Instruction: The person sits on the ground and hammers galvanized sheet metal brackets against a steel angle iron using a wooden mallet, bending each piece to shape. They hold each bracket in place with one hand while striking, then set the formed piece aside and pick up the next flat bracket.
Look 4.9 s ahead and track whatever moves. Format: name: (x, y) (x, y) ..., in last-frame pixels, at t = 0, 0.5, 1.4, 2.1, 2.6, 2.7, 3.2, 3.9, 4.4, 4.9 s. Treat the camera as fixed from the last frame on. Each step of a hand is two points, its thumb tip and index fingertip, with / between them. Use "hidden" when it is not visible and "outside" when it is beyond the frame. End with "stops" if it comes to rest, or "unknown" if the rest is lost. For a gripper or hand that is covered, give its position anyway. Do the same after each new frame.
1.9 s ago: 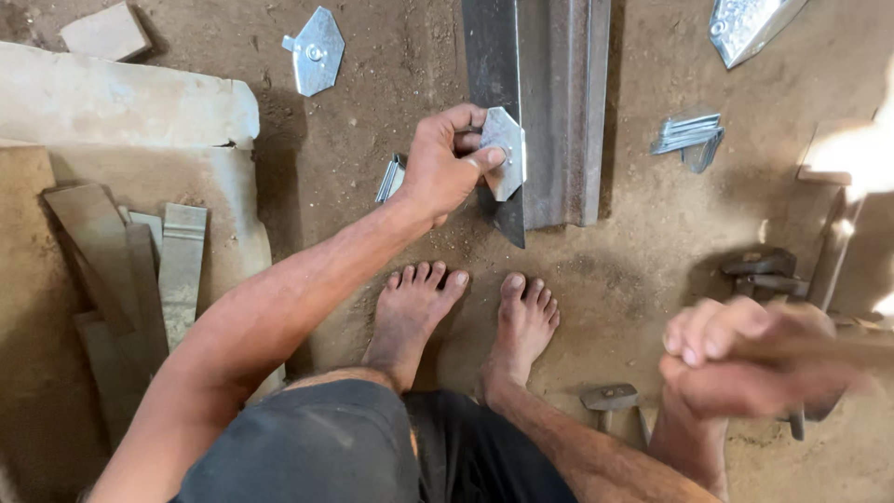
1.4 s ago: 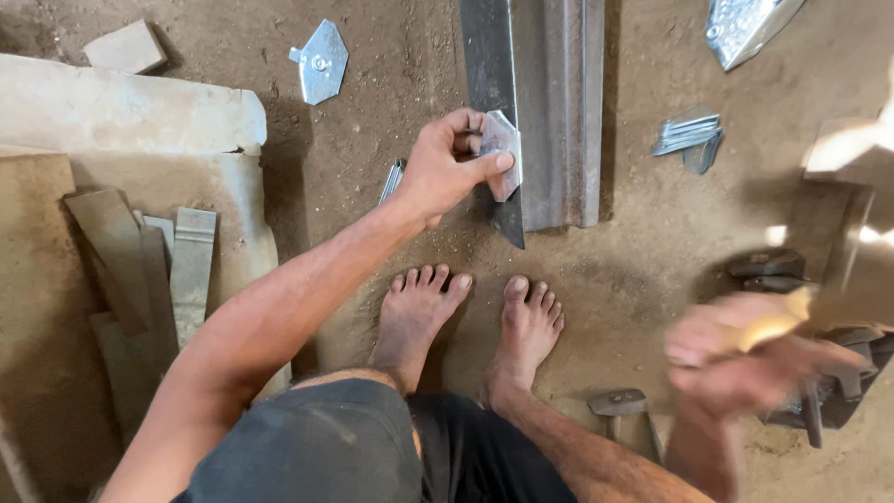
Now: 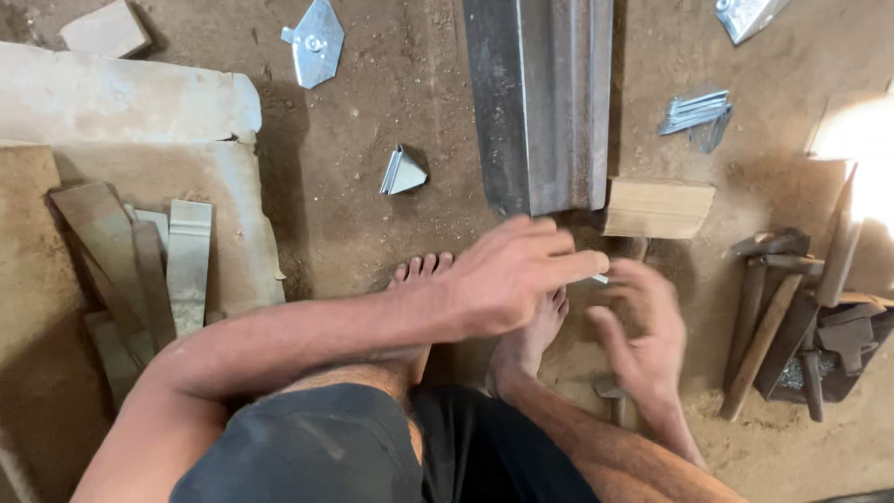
wooden mallet: (654, 217) (655, 217) (645, 164) (719, 156) (692, 161) (689, 202) (643, 211) (743, 228) (851, 381) (623, 114)
galvanized sheet metal bracket: (598, 278) (503, 125) (509, 121) (510, 124) (510, 122) (511, 119) (566, 237) (516, 133) (519, 133) (509, 135)
left hand: (553, 271)/(592, 257) (498, 132)/(504, 114) (507, 121)/(510, 102) (508, 123)/(509, 105) (510, 120)/(510, 103) (512, 123)/(516, 105) (546, 261)/(560, 207) (510, 137)/(514, 138) stops
right hand: (600, 313)/(621, 279) (611, 269)/(659, 248) (693, 269)/(683, 258) (638, 248)/(633, 244) (646, 257)/(652, 265) (652, 273)/(674, 268) (564, 265)/(563, 250) (650, 309)/(643, 308) (756, 314)/(708, 303) (643, 228)/(624, 245)

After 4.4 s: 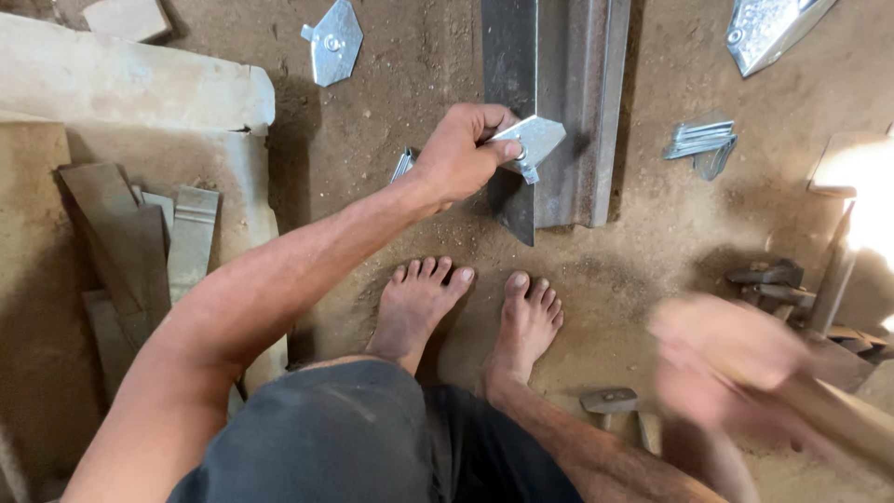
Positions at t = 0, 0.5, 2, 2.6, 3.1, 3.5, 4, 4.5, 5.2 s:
wooden mallet: (831, 416) (630, 136) (836, 181) (643, 126) (652, 264) (654, 254) (635, 256) (699, 268) (714, 148)
galvanized sheet metal bracket: (527, 145) (517, 147) (510, 118) (511, 117) (407, 166) hidden hidden hidden hidden
galvanized sheet metal bracket: (334, 42) (334, 42) (334, 42) (334, 42) (334, 42) (348, 28) (377, 70) (496, 132) (517, 141)
left hand: (518, 150)/(520, 150) (517, 149)/(520, 146) (509, 121)/(493, 117) (512, 116)/(498, 115) (419, 176)/(398, 155) (358, 57)/(336, 14) (370, 89)/(357, 66) (484, 138)/(486, 120) (519, 143)/(523, 126)
right hand: (744, 343)/(699, 328) (641, 249)/(621, 264) (754, 338)/(709, 341) (628, 232)/(604, 273) (607, 337)/(612, 353) (634, 324)/(652, 322) (603, 308)/(634, 293) (650, 351)/(684, 336) (658, 294)/(634, 284)

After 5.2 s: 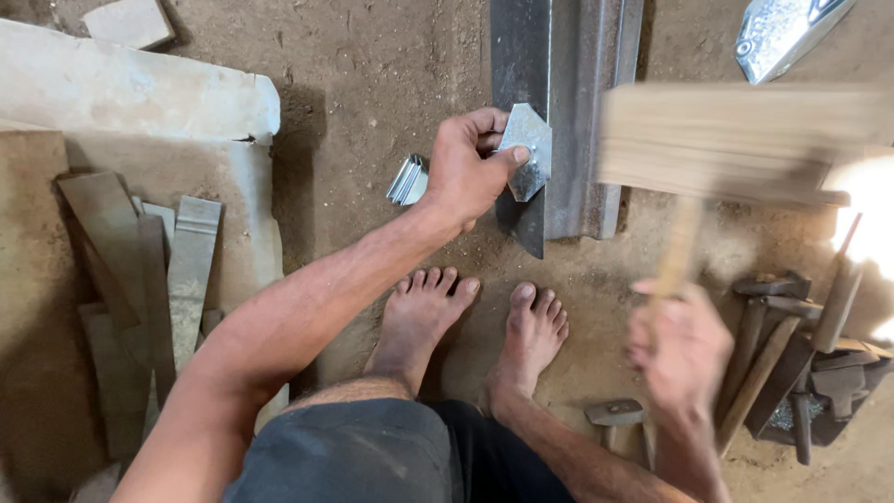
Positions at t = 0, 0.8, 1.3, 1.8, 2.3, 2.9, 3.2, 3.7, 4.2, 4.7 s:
wooden mallet: (726, 161) (879, 462) (832, 386) (828, 182) (861, 362) (766, 164) (739, 167) (682, 267) (675, 265) (701, 236)
galvanized sheet metal bracket: (525, 151) (527, 150) (523, 150) (522, 148) (522, 149) (524, 150) (525, 149) (573, 289) (525, 150) (531, 149)
left hand: (525, 152)/(529, 135) (525, 154)/(532, 134) (520, 152)/(526, 134) (523, 152)/(520, 133) (519, 156)/(519, 138) (527, 155)/(525, 137) (530, 154)/(526, 132) (562, 286)/(588, 251) (511, 149)/(517, 130) (523, 150)/(524, 128)
right hand: (667, 306)/(641, 296) (776, 415)/(779, 370) (679, 349)/(658, 315) (729, 316)/(698, 309) (763, 326)/(708, 316) (661, 294)/(625, 292) (635, 277)/(625, 303) (564, 310)/(579, 286) (611, 317)/(659, 298) (631, 312)/(632, 303)

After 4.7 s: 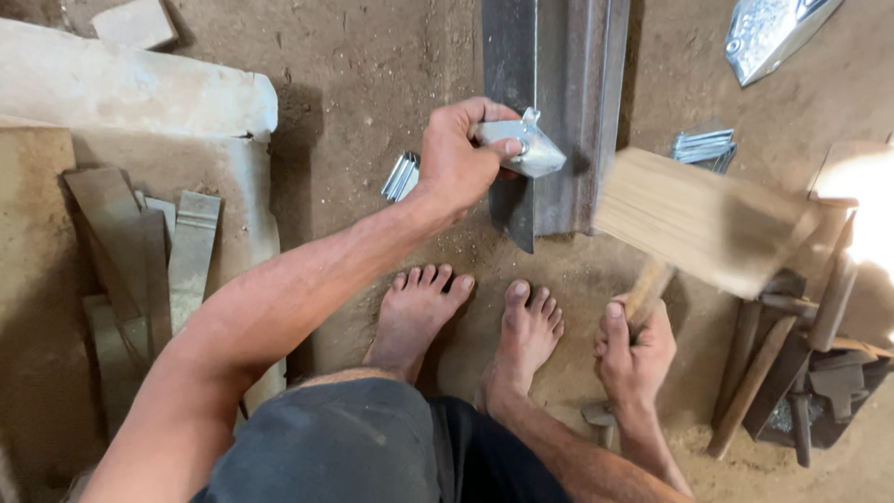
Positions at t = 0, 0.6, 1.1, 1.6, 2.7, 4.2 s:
wooden mallet: (694, 233) (842, 419) (799, 346) (763, 173) (623, 258) (805, 364)
galvanized sheet metal bracket: (524, 147) (524, 146) (521, 150) (519, 148) (521, 261) (532, 153)
left hand: (519, 148)/(519, 127) (519, 146)/(520, 126) (521, 147)/(521, 129) (520, 148)/(519, 129) (528, 272)/(529, 187) (526, 159)/(528, 157)
right hand: (627, 309)/(628, 301) (780, 390)/(752, 377) (673, 307)/(664, 301) (671, 284)/(656, 298) (546, 294)/(547, 289) (673, 295)/(657, 297)

